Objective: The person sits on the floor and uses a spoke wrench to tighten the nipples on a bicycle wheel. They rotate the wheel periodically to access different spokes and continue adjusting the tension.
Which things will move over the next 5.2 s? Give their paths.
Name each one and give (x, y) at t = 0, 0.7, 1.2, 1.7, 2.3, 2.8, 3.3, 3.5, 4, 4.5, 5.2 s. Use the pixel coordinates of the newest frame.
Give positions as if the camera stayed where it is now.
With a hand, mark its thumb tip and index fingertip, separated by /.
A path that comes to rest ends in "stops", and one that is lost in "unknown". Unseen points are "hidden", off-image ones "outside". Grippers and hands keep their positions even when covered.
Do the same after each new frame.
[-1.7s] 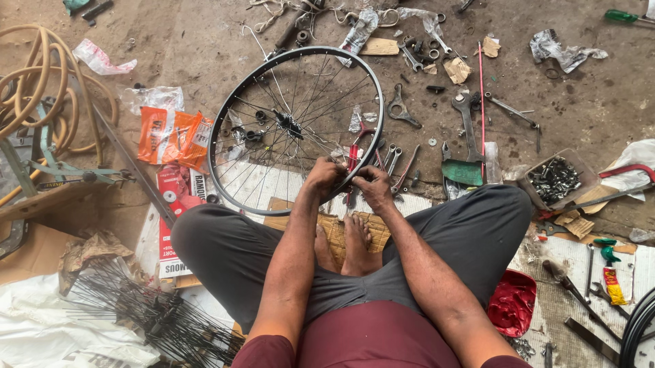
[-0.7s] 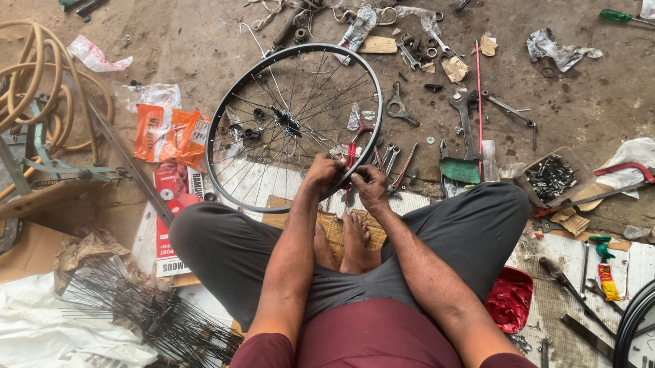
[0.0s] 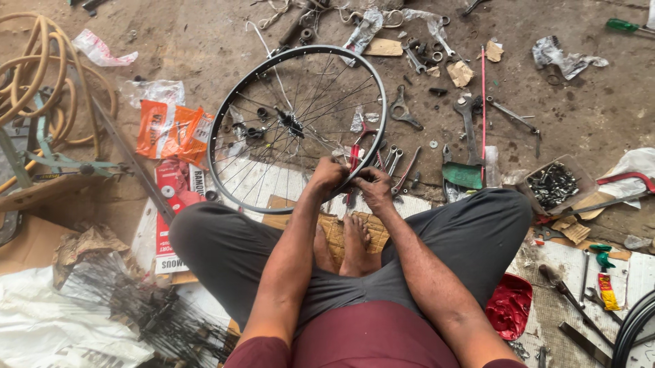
bicycle wheel: (297, 129) (298, 133) (295, 133) (296, 133) (296, 134) (297, 137) (302, 140) (299, 139) (293, 141) (293, 147) (299, 145)
left hand: (350, 164)/(348, 168) (355, 174)/(355, 176) (357, 170)/(355, 172) (357, 174)/(356, 183) (358, 174)/(353, 185) (358, 177)/(354, 184) (360, 177)/(352, 188) (353, 177)/(346, 178) (349, 190)/(345, 190) (353, 194)/(351, 195) (352, 199)/(350, 201)
right hand: (353, 178)/(354, 174) (360, 181)/(361, 177) (360, 181)/(360, 177) (358, 187)/(360, 181) (358, 187)/(360, 182) (359, 190)/(359, 185) (359, 191)/(361, 187) (355, 193)/(358, 189) (346, 211)/(348, 209) (369, 189)/(369, 188) (376, 168)/(374, 165)

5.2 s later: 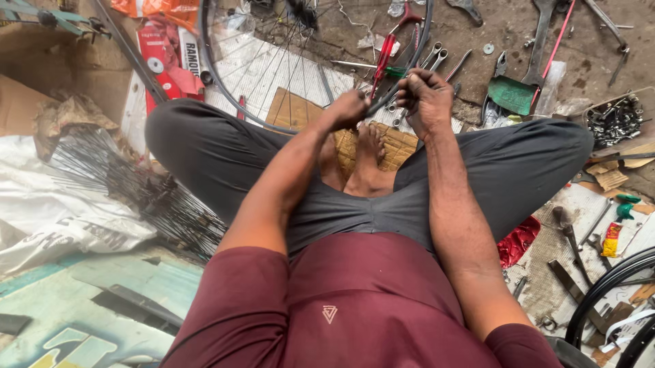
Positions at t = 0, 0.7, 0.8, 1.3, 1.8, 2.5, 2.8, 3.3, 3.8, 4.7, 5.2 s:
bicycle wheel: (312, 26) (314, 8) (317, 9) (309, 12) (310, 18) (313, 20) (317, 40) (322, 9) (323, 18) (324, 17) (319, 21)
left hand: (368, 108)/(365, 110) (384, 77)/(382, 78) (385, 79)/(382, 82) (381, 84)/(378, 90) (379, 84)/(377, 90) (381, 81)/(382, 90) (381, 87)/(386, 82) (389, 81)/(384, 90) (384, 84)/(383, 91) (392, 82)/(391, 91) (385, 92)/(383, 99)
right hand: (411, 76)/(410, 72) (395, 90)/(395, 83) (392, 92)/(394, 85) (385, 96)/(387, 93) (382, 100)/(387, 95) (382, 96)/(385, 91) (384, 99)/(389, 88) (386, 97)/(391, 91) (386, 97)/(392, 91) (394, 98)/(399, 94) (389, 101)/(393, 100)

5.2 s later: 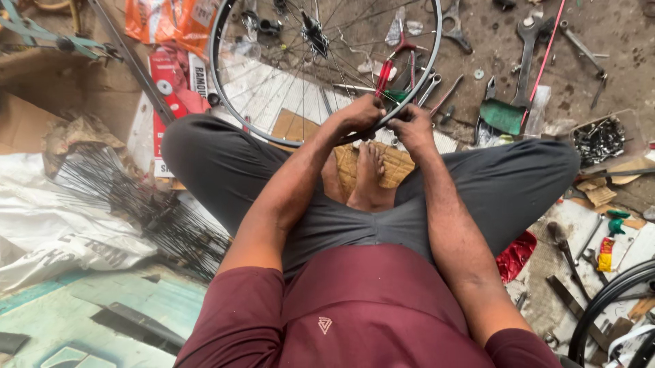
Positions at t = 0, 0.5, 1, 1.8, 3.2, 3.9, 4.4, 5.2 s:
bicycle wheel: (323, 46) (317, 49) (319, 49) (329, 67) (330, 56) (330, 58) (330, 51) (330, 52)
left hand: (385, 112)/(383, 119) (379, 116)/(375, 121) (361, 138)/(360, 132) (375, 171)/(368, 173) (370, 149)/(366, 152) (375, 151)/(368, 154) (371, 148)/(359, 149) (372, 143)/(360, 147)
right hand: (389, 121)/(393, 119) (394, 99)/(397, 96) (358, 92)/(365, 91) (386, 105)/(393, 107) (378, 106)/(385, 113) (377, 108)/(383, 111) (380, 102)/(386, 108) (381, 100)/(388, 103)

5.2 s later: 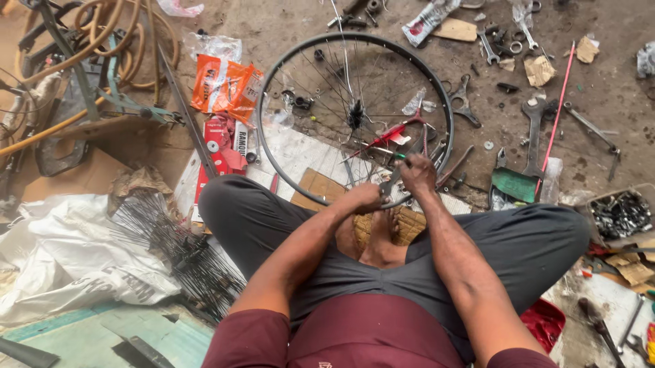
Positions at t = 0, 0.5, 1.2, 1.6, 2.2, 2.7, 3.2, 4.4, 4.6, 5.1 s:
left hand: (388, 201)/(376, 203) (383, 203)/(377, 208) (384, 197)/(380, 197) (376, 148)/(368, 158) (369, 152)/(369, 157) (370, 152)/(371, 156) (369, 152)/(371, 154) (387, 199)/(378, 192) (388, 202)/(387, 201) (392, 181)/(384, 185)
right hand: (397, 163)/(405, 166) (395, 164)/(402, 166) (395, 162)/(400, 162) (375, 178)/(377, 177) (361, 115)/(360, 116) (367, 103)/(367, 107) (358, 102)/(363, 107) (407, 201)/(406, 190) (412, 194)/(412, 187) (437, 194)/(441, 184)

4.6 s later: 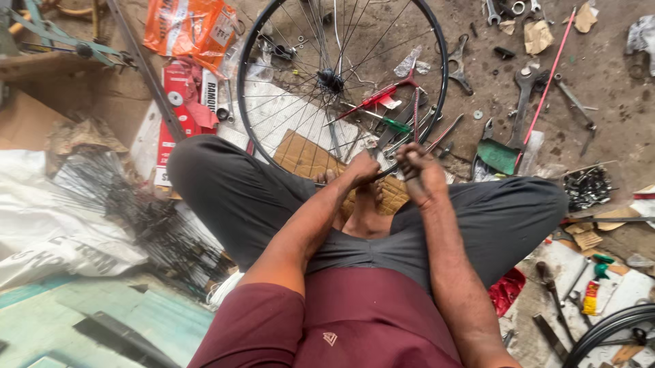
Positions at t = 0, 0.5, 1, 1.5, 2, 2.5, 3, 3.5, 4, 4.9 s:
bicycle wheel: (341, 84) (334, 82) (345, 84) (344, 81) (345, 83) (343, 75) (333, 70) (333, 75) stops
left hand: (377, 164)/(375, 162) (387, 142)/(377, 147) (391, 139)/(387, 141) (395, 127)/(392, 132) (396, 129)/(392, 133) (397, 128)/(393, 137) (385, 130)/(381, 139) (382, 142)/(372, 133) (390, 148)/(388, 149) (389, 145)/(382, 150)
right hand: (408, 155)/(407, 147) (433, 153)/(438, 143) (432, 149)/(434, 144) (412, 149)/(416, 148) (405, 149)/(407, 147) (398, 149)/(400, 147) (390, 154)/(391, 148) (384, 158)/(388, 153) (392, 155)/(394, 150) (390, 157)/(391, 154)

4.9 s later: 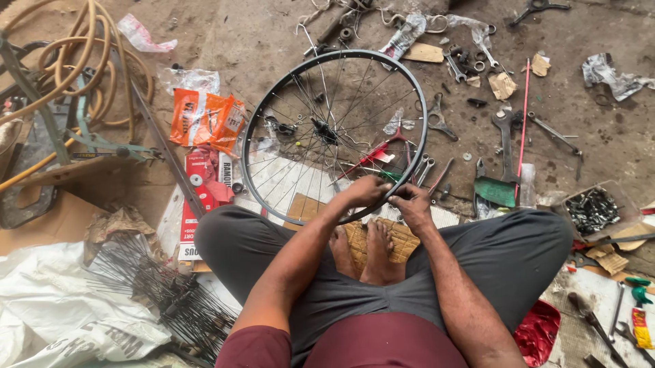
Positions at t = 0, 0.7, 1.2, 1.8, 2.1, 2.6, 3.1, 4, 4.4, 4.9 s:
bicycle wheel: (334, 137) (334, 136) (335, 139) (327, 142) (324, 147) (326, 142) (320, 140) (329, 135) (333, 137) (355, 157)
left hand: (389, 188)/(384, 194) (389, 187)/(383, 194) (388, 193)/(384, 197) (375, 192)/(370, 187) (375, 191)/(371, 186) (388, 189)/(379, 188) (373, 203)/(365, 210) (383, 174)/(385, 180) (388, 168)/(390, 174) (403, 162)/(406, 175)
right hand: (391, 198)/(391, 195) (390, 198)/(391, 196) (390, 203)/(390, 199) (367, 224)/(368, 221) (366, 229)/(366, 226) (396, 199)/(395, 198) (418, 180)/(417, 174) (396, 189)/(396, 182) (422, 188)/(425, 182) (472, 251)/(474, 245)

